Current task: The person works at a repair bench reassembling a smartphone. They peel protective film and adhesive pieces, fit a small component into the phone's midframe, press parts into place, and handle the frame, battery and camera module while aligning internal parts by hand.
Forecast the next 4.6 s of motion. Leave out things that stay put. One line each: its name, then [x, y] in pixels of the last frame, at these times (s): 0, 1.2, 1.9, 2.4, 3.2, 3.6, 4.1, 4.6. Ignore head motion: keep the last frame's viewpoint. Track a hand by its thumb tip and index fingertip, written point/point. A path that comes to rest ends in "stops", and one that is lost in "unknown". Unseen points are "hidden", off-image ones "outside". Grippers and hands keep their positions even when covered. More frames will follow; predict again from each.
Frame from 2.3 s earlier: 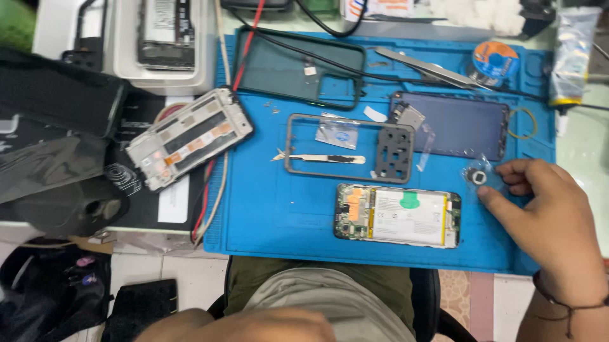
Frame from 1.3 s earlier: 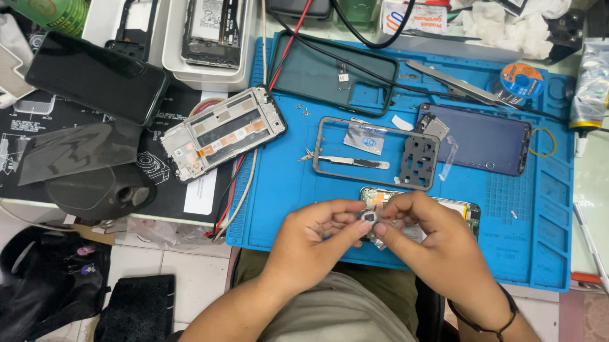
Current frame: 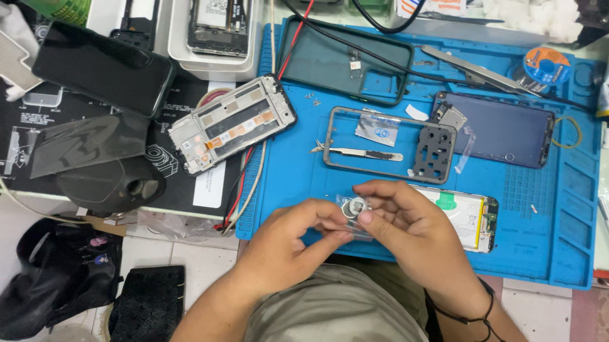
small clear plastic bag: [354, 217] [341, 200] [325, 196] [317, 190] [312, 196] [311, 193] [284, 195] [282, 184]
round camera lens pieces: [355, 206] [354, 192] hidden hidden hidden [325, 197] stops
left hand: [345, 237]/[338, 205] [328, 210]/[330, 201] [321, 218]/[326, 216] [300, 194]/[305, 178] [307, 192]/[301, 189] [303, 189]/[300, 183] [281, 185]/[275, 167] [272, 220]/[257, 197]
right hand: [367, 217]/[362, 186] [359, 199]/[361, 184] [334, 216]/[338, 182] [328, 205]/[328, 195] [333, 211]/[327, 199] [341, 197]/[335, 176] [346, 208]/[342, 192] [407, 183]/[409, 172]

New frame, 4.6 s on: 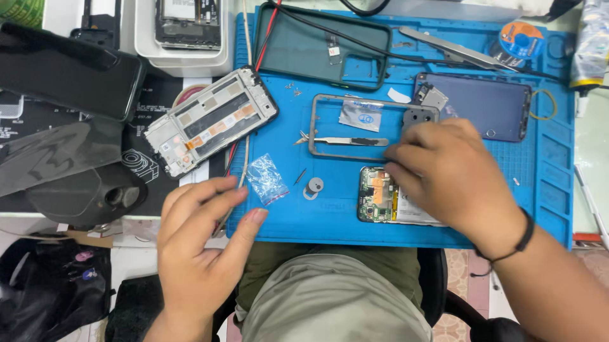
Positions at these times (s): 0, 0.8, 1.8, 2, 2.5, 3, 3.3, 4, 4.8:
thin dark side button: [300, 176] hidden hidden hidden hidden hidden [368, 200] [393, 197] [394, 200]
dark phone midframe: [373, 128] [355, 142] [242, 218] [275, 219] [324, 227] [335, 239] [339, 237] [355, 237] [365, 242]
left hand: [261, 216]/[243, 195] [340, 231]/[315, 111] [283, 302]/[257, 174] [318, 314]/[289, 186] [343, 330]/[329, 198] [341, 332]/[345, 201] [343, 331]/[348, 201] [363, 329]/[360, 204] [368, 334]/[365, 212]
right hand: [392, 168]/[393, 156] [404, 198]/[387, 185] [307, 186]/[296, 171] [320, 181]/[310, 143] [348, 193]/[357, 147] [362, 212]/[379, 170] [378, 208]/[387, 172] [404, 201]/[403, 188] [403, 198]/[399, 164]

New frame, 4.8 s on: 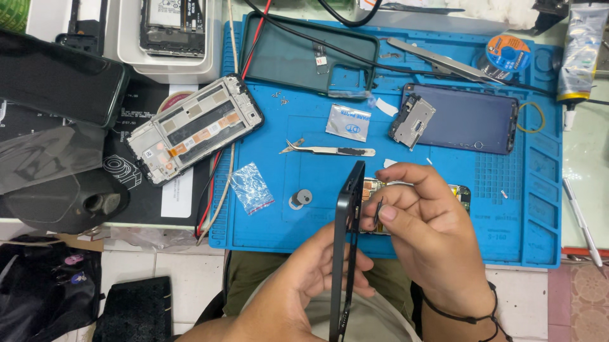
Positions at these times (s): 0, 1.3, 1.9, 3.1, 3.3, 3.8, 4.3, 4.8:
dark phone midframe: [346, 255] [349, 249] [338, 248] [326, 256] [319, 258] [315, 264] [331, 268] [330, 263]
left hand: outside/[350, 223] [360, 335]/[340, 213] [357, 331]/[342, 216] [337, 335]/[337, 223] [325, 331]/[332, 218] [331, 337]/[329, 223] [345, 336]/[334, 222] [343, 340]/[336, 224]
right hand: [387, 210]/[384, 175] [362, 218]/[370, 182] [359, 214]/[367, 181] [348, 221]/[367, 182] [344, 224]/[365, 185] [343, 223]/[356, 196] [350, 226]/[352, 210] [350, 226]/[351, 209]

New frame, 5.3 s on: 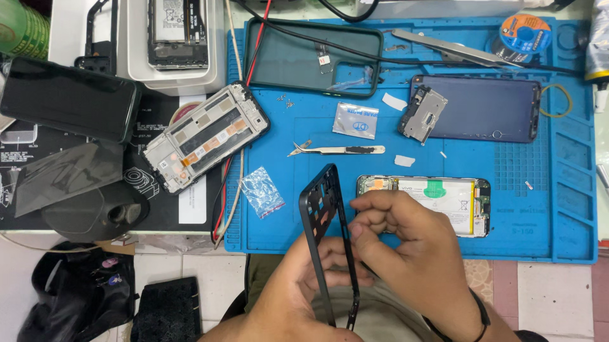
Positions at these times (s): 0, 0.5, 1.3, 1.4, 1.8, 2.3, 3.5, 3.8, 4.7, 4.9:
dark phone midframe: [330, 251] [339, 251] [339, 252] [338, 253] [340, 265] [347, 270] [341, 270] [345, 267] [350, 265] [348, 260]
left hand: [357, 339]/[339, 210] outside/[341, 213] outside/[346, 217] outside/[347, 220] outside/[356, 230] outside/[362, 235] outside/[361, 240] outside/[357, 233] outside/[351, 228] outside/[347, 223]
right hand: [359, 231]/[358, 204] [361, 231]/[360, 204] [364, 234]/[359, 210] [364, 234]/[358, 212] [365, 242]/[365, 231] [361, 251]/[365, 240] [358, 252]/[371, 225] [363, 243]/[376, 228] [383, 229]/[399, 222] [396, 237]/[398, 223]

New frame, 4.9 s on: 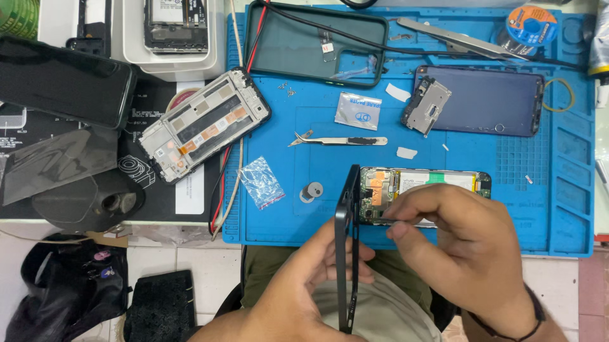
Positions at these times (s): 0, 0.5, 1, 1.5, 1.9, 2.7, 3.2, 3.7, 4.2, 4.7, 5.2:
dark phone midframe: [347, 252] [357, 252] [355, 255] [352, 257] [346, 259] [343, 260] [334, 259] [336, 257] [336, 255] [337, 254] [343, 256]
left hand: outside/[347, 215] outside/[349, 211] outside/[351, 213] outside/[351, 213] outside/[352, 222] outside/[354, 225] [352, 341]/[350, 223] [356, 341]/[350, 219] outside/[349, 220] [361, 339]/[351, 216] outside/[348, 216]
right hand: [397, 229]/[400, 215] [374, 215]/[375, 198] [365, 220]/[376, 188] [366, 217]/[372, 191] [363, 222]/[363, 199] [364, 225]/[363, 207] [354, 225]/[355, 208] [357, 222]/[362, 196] [359, 213]/[354, 191] [354, 227]/[354, 195] [358, 223]/[358, 200]

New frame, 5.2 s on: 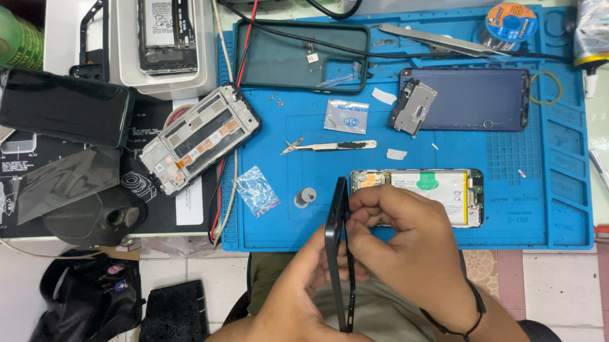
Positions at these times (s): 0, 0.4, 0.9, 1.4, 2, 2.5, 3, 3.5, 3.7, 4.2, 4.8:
dark phone midframe: [341, 258] [340, 262] [343, 264] [342, 267] [344, 270] [340, 270] [341, 271] [329, 258] [333, 257] [349, 255] [336, 260]
right hand: [353, 226]/[352, 203] [355, 227]/[356, 209] [353, 223]/[358, 209] [355, 224]/[357, 211] [358, 226]/[360, 214] [357, 230]/[358, 217] [359, 229]/[361, 218] [357, 237]/[353, 208] [355, 238]/[356, 204] [347, 246]/[357, 216] [354, 245]/[353, 211]

